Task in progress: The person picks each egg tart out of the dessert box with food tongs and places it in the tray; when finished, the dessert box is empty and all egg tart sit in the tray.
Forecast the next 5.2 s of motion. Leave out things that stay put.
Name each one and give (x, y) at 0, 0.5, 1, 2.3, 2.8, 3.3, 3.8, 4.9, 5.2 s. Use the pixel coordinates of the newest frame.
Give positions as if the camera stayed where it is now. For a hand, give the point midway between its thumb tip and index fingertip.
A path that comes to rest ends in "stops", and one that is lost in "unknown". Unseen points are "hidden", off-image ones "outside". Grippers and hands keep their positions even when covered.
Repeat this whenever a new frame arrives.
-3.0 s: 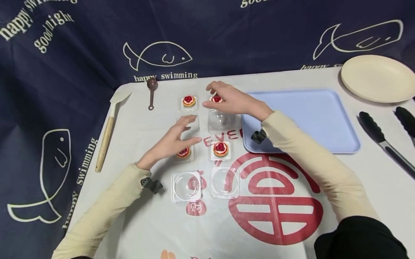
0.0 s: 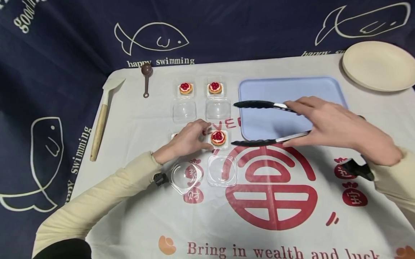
black-tipped metal food tongs: (285, 123) (262, 127) (253, 125) (271, 112) (305, 96) (303, 96) (304, 97) (291, 103) (287, 105)
egg tart with red berries: (219, 137) (219, 137) (219, 137) (228, 119) (264, 97) stops
left hand: (216, 137) (216, 137) (216, 138) (216, 138) (216, 138) (216, 137) (216, 137) (210, 130) (189, 127)
right hand: (292, 126) (265, 130) (256, 129) (269, 117) (305, 97) (307, 98) (306, 99) (296, 105) (293, 109)

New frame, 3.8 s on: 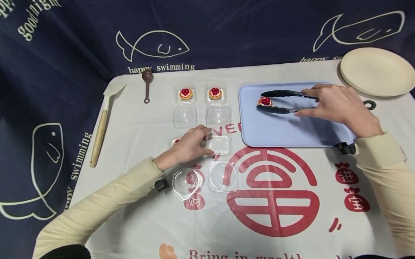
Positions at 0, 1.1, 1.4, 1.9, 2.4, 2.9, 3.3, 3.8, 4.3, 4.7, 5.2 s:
black-tipped metal food tongs: (303, 102) (291, 108) (286, 110) (277, 116) (252, 124) (217, 131) (210, 131) (203, 132) (203, 131) (213, 127) (272, 105)
egg tart with red berries: (180, 145) (180, 145) (180, 145) (180, 145) (180, 145) (180, 145) (180, 145) (180, 145) (180, 145) (184, 139) (233, 109)
left hand: (217, 142) (211, 135) (190, 132) (176, 143) stops
right hand: (305, 104) (295, 110) (293, 113) (283, 119) (255, 126) (224, 133) (215, 134) (211, 138) (210, 138) (218, 131) (274, 108)

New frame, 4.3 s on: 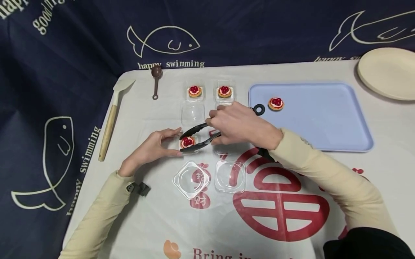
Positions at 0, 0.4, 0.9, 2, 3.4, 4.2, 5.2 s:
black-tipped metal food tongs: (211, 130) (221, 127) (284, 106) (347, 110) (346, 107) (322, 112) (265, 84)
egg tart with red berries: (187, 143) (192, 137) (243, 109) (305, 105) stops
left hand: (185, 142) (185, 143) (185, 143) (184, 144) (208, 91) (223, 88) (222, 96)
right hand: (218, 137) (227, 130) (286, 109) (353, 113) (355, 110) (329, 117) (268, 85)

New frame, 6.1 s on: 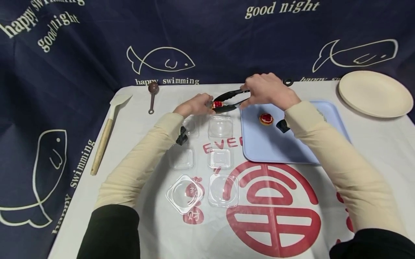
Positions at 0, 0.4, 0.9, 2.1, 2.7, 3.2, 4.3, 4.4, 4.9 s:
black-tipped metal food tongs: (243, 97) (249, 97) (281, 101) (308, 136) (307, 136) (304, 140) (287, 130) (280, 125) (232, 100)
egg tart with red berries: (217, 106) (220, 102) (244, 102) (269, 137) stops
left hand: (218, 110) (217, 109) (217, 107) (218, 105) (218, 105) (218, 102) (186, 103) stops
right hand: (246, 99) (252, 99) (285, 104) (313, 141) (311, 140) (309, 143) (290, 133) (283, 127) (236, 100)

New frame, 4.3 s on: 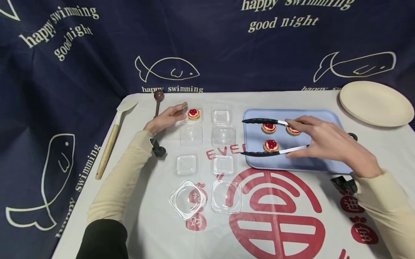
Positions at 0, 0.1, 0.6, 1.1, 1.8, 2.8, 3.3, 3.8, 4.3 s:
black-tipped metal food tongs: (289, 137) (281, 131) (234, 107) (218, 102) (213, 101) (226, 103) (290, 115) (340, 142) hidden
egg tart with red berries: (194, 114) (194, 114) (194, 114) (194, 114) (193, 113) (199, 110) (251, 118) (296, 139) hidden
right hand: (291, 139) (284, 134) (238, 107) (221, 103) (217, 104) (229, 105) (293, 117) (344, 145) unknown

